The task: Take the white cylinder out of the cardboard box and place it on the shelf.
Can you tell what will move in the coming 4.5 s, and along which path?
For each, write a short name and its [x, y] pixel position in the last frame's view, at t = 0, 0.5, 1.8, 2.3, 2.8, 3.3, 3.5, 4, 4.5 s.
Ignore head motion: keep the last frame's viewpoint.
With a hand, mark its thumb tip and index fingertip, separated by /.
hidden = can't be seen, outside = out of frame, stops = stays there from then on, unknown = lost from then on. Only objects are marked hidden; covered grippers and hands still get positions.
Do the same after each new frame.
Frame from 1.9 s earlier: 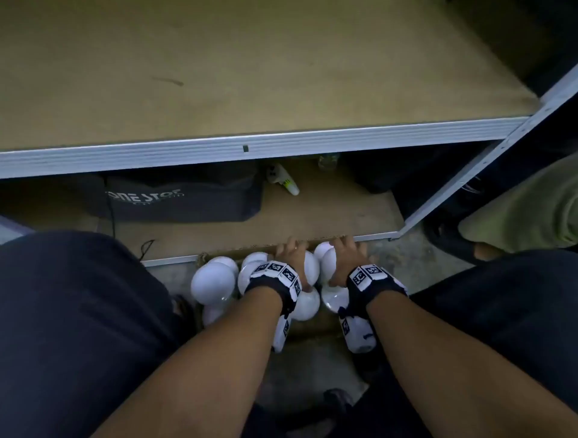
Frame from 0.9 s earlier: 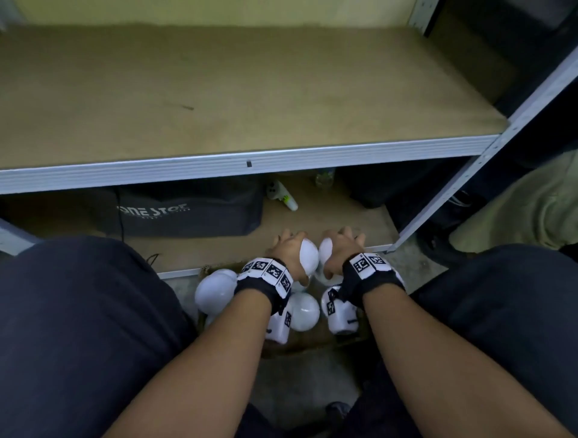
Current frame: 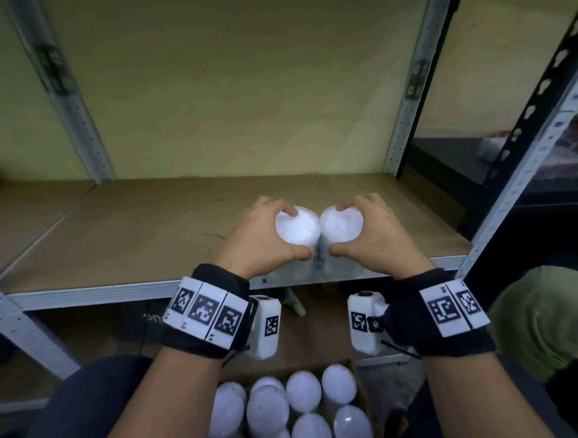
white cylinder: [297, 235] [295, 239] [307, 209] [315, 185] [320, 172] [319, 166] [311, 171] stops
white cylinder: [340, 234] [330, 236] [331, 207] [334, 184] [333, 171] [337, 169] stops
left hand: [314, 250]/[300, 214] [309, 246]/[294, 221] [299, 199]/[312, 195] [308, 173]/[317, 172] [314, 160]/[320, 158] [320, 169]/[312, 155] [312, 171]/[308, 157] [275, 268]/[273, 249] [233, 363]/[237, 332]
right hand: [326, 250]/[334, 211] [324, 241]/[324, 221] [339, 198]/[335, 195] [342, 172]/[339, 172] [350, 162]/[342, 157] [345, 167]/[346, 152] [344, 168]/[344, 164] [301, 257]/[299, 248] [270, 346]/[269, 329]

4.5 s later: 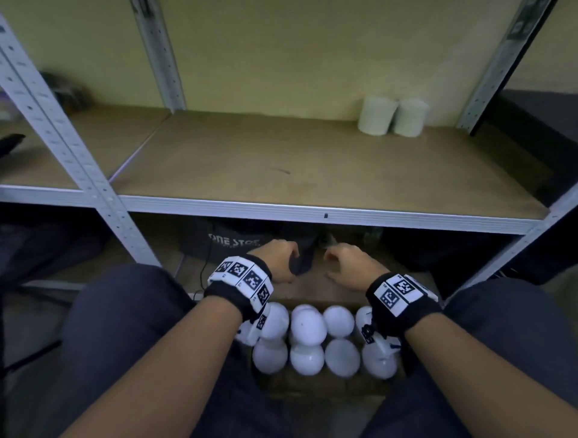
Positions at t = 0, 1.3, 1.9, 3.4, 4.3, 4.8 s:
white cylinder: [247, 333] [279, 328] [300, 267] [316, 177] [319, 157] [323, 132]
white cylinder: [309, 328] [298, 322] [321, 268] [354, 174] [351, 156] [346, 131]
left hand: [294, 280]/[296, 257] [279, 342]/[281, 301] [301, 283]/[305, 245] [330, 173]/[324, 153] [317, 147]/[325, 145] [317, 117]/[326, 121]
right hand: [326, 272]/[324, 259] [300, 345]/[300, 310] [319, 292]/[319, 258] [353, 176]/[361, 162] [363, 151]/[357, 150] [359, 123]/[352, 124]

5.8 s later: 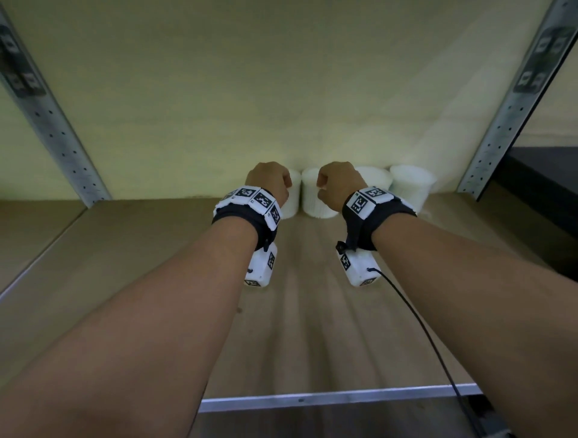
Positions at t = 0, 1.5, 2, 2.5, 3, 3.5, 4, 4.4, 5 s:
white cylinder: outside outside outside outside outside outside outside outside [327, 366]
white cylinder: outside outside outside outside outside outside outside outside [397, 378]
left hand: [281, 188]/[289, 181] outside outside outside outside outside outside outside/[443, 369] [342, 358]/[334, 306]
right hand: [324, 190]/[322, 186] outside outside outside outside outside outside outside/[491, 404] [363, 359]/[372, 321]

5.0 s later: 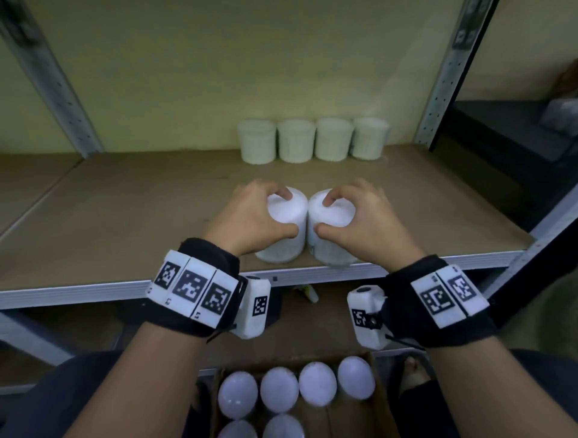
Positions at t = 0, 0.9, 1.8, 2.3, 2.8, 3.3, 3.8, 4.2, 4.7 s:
white cylinder: [285, 221] [273, 218] [187, 176] [183, 156] [186, 145] [187, 140] [179, 144] stops
white cylinder: [331, 223] [319, 221] [221, 170] [211, 150] [212, 142] [213, 141] [219, 142] stops
left hand: [300, 228]/[295, 198] [275, 219]/[285, 209] [171, 170]/[183, 167] [166, 147]/[178, 145] [170, 134]/[179, 133] [183, 146]/[180, 125] [197, 196]/[195, 180] [210, 297]/[215, 278] [251, 398]/[249, 383]
right hand: [315, 228]/[323, 207] [330, 217]/[317, 212] [228, 159]/[220, 163] [214, 136]/[210, 138] [215, 129]/[211, 130] [213, 138]/[211, 130] [215, 184]/[221, 176] [254, 277]/[253, 263] [280, 370]/[279, 367]

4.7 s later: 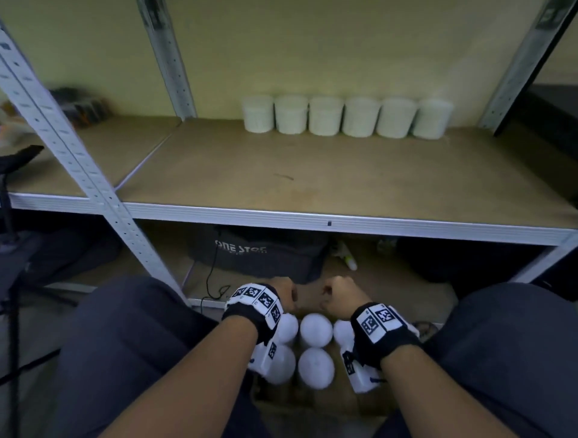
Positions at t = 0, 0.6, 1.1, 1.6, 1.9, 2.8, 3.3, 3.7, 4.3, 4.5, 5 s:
white cylinder: [281, 364] [285, 367] [288, 372] [289, 371] [288, 368] [323, 253] [326, 191] [322, 185] [324, 184] [326, 183] [375, 173]
white cylinder: [316, 368] [310, 370] [306, 373] [306, 373] [306, 364] [355, 251] [379, 190] [367, 187] [367, 187] [367, 187] [410, 180]
left hand: [299, 314]/[297, 306] [285, 364]/[284, 345] [288, 381]/[288, 350] [286, 370]/[287, 344] [288, 374]/[287, 344] [328, 277]/[329, 226] [344, 198]/[332, 162] [337, 189]/[327, 166] [326, 181]/[327, 175] [328, 177]/[331, 173] [373, 161]/[380, 161]
right hand: [324, 299]/[323, 299] [308, 354]/[311, 338] [292, 378]/[301, 353] [295, 379]/[303, 357] [303, 366]/[304, 343] [349, 269]/[346, 226] [362, 194]/[371, 163] [358, 187]/[365, 170] [373, 186]/[369, 179] [374, 184]/[371, 178] [419, 170]/[418, 164]

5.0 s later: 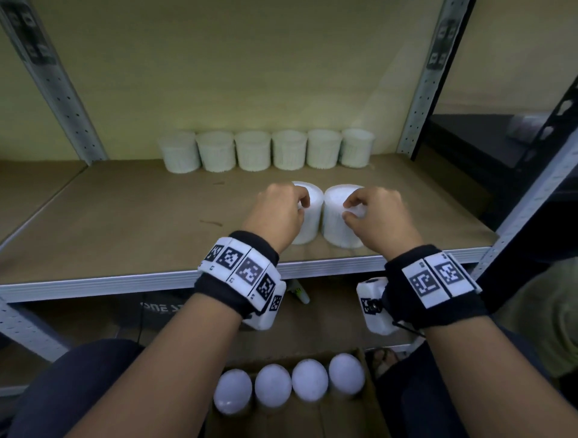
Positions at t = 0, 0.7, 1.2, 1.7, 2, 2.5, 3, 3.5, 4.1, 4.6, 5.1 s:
white cylinder: [307, 211] [345, 188] [345, 171] [342, 166] [341, 166] [333, 171] [333, 171] [333, 171] hidden hidden hidden
white cylinder: [341, 215] [375, 189] [371, 172] [366, 164] [370, 161] [371, 170] [371, 170] [371, 170] hidden hidden hidden
white cylinder: [347, 374] [347, 374] [347, 374] [347, 374] [347, 374] [347, 374] [347, 374] [341, 370] [339, 377] [338, 384] [335, 367]
left hand: [300, 203]/[308, 202] [338, 175]/[349, 177] [341, 160]/[349, 160] [341, 157]/[344, 155] [349, 162]/[346, 150] [360, 233]/[354, 210] [334, 368]/[325, 347] [323, 390]/[318, 364] [319, 404]/[322, 364] [312, 395]/[319, 363] [313, 396]/[316, 348]
right hand: [347, 208]/[345, 201] [383, 179]/[380, 178] [379, 162]/[375, 163] [376, 155]/[372, 155] [378, 161]/[378, 142] [388, 235]/[383, 221] [365, 349]/[363, 347] [347, 381]/[346, 363] [342, 398]/[335, 360] [347, 395]/[339, 363] [346, 388]/[336, 357]

